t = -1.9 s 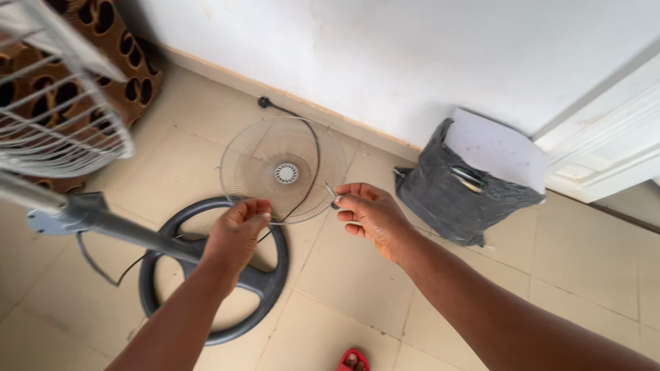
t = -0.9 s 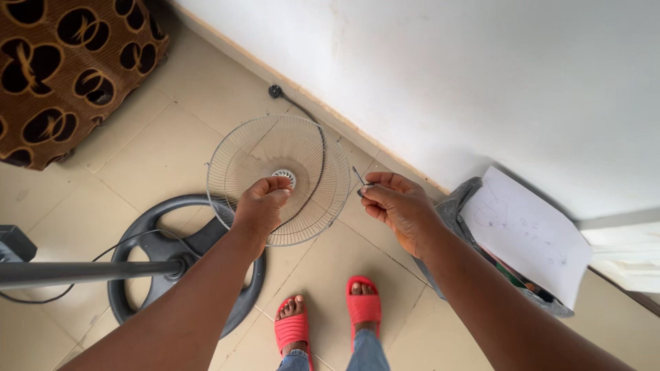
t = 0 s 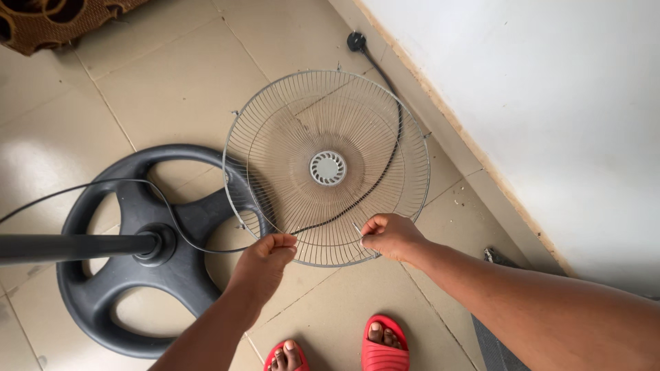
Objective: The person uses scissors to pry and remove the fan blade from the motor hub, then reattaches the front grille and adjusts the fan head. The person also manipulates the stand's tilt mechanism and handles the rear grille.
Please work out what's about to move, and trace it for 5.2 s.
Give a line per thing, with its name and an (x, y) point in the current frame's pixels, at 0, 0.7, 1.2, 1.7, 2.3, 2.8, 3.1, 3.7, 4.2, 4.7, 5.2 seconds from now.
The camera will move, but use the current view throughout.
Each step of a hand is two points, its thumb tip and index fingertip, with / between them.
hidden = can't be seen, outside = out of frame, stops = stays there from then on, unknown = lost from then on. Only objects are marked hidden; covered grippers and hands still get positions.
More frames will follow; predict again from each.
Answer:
grey pedestal fan: (103, 246) (103, 246) (103, 246) (103, 246) (103, 246) (103, 246) (103, 246) (103, 246) outside outside outside
thin metal bolt: (358, 230) (362, 231) (382, 183) (423, 161) hidden hidden hidden hidden hidden hidden hidden
left hand: (295, 247)/(297, 241) (304, 235)/(305, 232) (328, 188)/(328, 180) (335, 216)/(326, 186) unknown
right hand: (364, 241)/(366, 235) (362, 242)/(365, 220) (377, 192)/(370, 183) (414, 185)/(378, 173) unknown

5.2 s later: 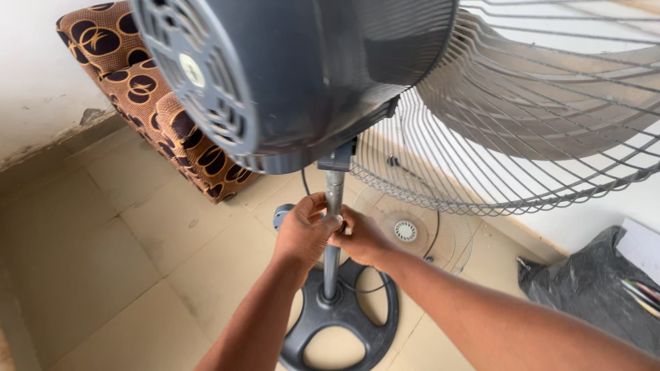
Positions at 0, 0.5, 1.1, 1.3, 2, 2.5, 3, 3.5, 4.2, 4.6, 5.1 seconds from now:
grey pedestal fan: (338, 134) (320, 135) (364, 102) (380, 69) (391, 61) (422, 53) outside outside outside hidden (378, 35)
left hand: (337, 221)/(330, 200) (348, 202)/(342, 196) (171, 3)/(270, 68) outside/(281, 49) outside/(299, 50) outside outside/(257, 50) outside/(264, 3) outside/(268, 18) (263, 167)/(239, 167) (370, 164)/(316, 149)
right hand: (329, 239)/(329, 220) (326, 249)/(329, 229) (425, 207)/(398, 194) (443, 160)/(411, 165) unknown

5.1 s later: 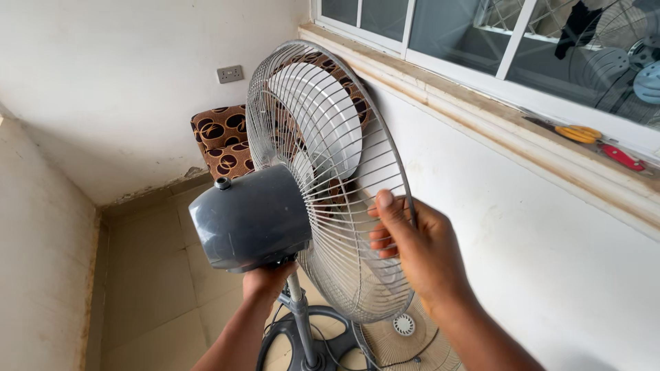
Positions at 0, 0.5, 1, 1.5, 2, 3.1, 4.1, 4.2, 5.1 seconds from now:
grey pedestal fan: (270, 227) (269, 223) (278, 229) (277, 222) (278, 239) (289, 233) (286, 224) (292, 229) (282, 218)
left hand: (297, 268)/(275, 250) (284, 271)/(285, 257) (285, 282)/(280, 274) (266, 280)/(270, 279) (230, 251)/(240, 255) (248, 231)/(265, 244) (241, 204)/(263, 223) (240, 206)/(261, 223) (237, 195)/(264, 226)
right hand: (377, 202)/(372, 223) (362, 233)/(381, 232) (405, 191)/(422, 184) (402, 154)/(397, 157) (370, 292)/(371, 297) (330, 243)/(325, 250) (321, 235)/(339, 216) (348, 231)/(349, 230) (325, 199)/(308, 224)

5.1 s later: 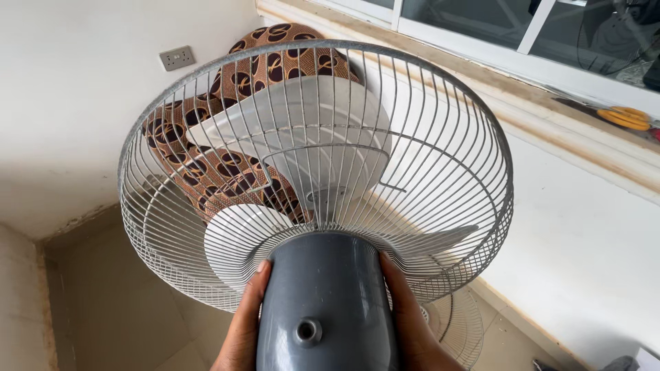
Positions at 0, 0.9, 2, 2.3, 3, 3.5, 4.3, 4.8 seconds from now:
grey pedestal fan: (325, 278) (308, 280) (303, 294) (298, 273) (305, 265) (317, 281) (325, 295) (302, 311)
left hand: (262, 261)/(296, 285) outside/(304, 361) (348, 340)/(322, 336) (333, 321)/(314, 312) (341, 328)/(320, 321) outside/(305, 345) (243, 282)/(312, 281) (219, 335)/(273, 309)
right hand: (385, 250)/(356, 275) (402, 325)/(382, 317) (388, 345)/(365, 319) outside/(370, 351) (373, 337)/(354, 301) (357, 364)/(341, 328) (401, 286)/(358, 305) (371, 275)/(310, 299)

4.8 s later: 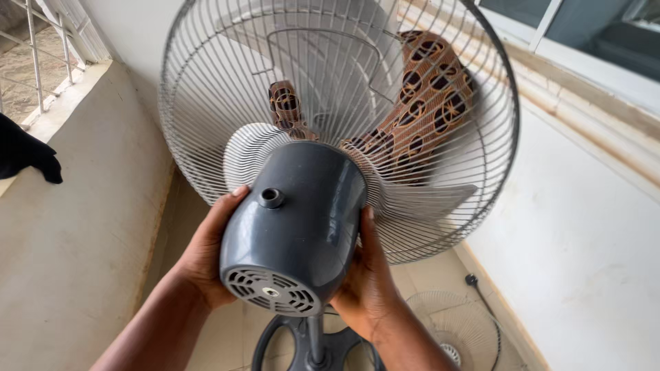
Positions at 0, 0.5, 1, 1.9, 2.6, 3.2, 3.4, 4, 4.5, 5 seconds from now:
grey pedestal fan: (304, 216) (266, 210) (264, 210) (251, 221) (294, 132) (297, 84) (288, 71) (291, 92) (327, 118) (331, 112)
left hand: (238, 185)/(285, 208) (227, 221)/(231, 210) (255, 261)/(229, 234) (168, 276)/(170, 282) (229, 163)/(218, 182) (242, 85)/(229, 107) (237, 79)/(233, 101) (242, 112)/(253, 103) (251, 169)/(265, 163) (221, 133)/(247, 133)
right hand: (370, 212)/(318, 223) (324, 157)/(287, 174) (327, 197)/(295, 198) (306, 246)/(357, 231) (338, 185)/(369, 169) (350, 169)/(352, 168) (337, 180)/(339, 181) (317, 188)/(317, 195) (319, 192)/(325, 188) (337, 205)/(352, 199)

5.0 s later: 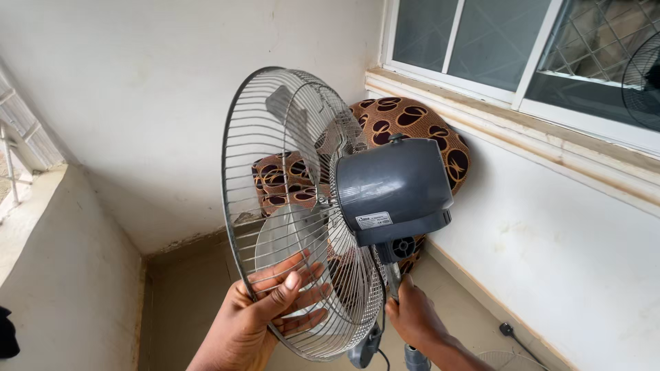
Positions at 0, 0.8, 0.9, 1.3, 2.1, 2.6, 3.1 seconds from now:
grey pedestal fan: (379, 206) (346, 303) (348, 317) (366, 358) outside outside outside
left hand: (294, 270)/(307, 254) (260, 307)/(274, 307) (259, 322)/(272, 326) outside outside outside outside
right hand: (391, 300)/(402, 288) outside outside outside outside outside outside

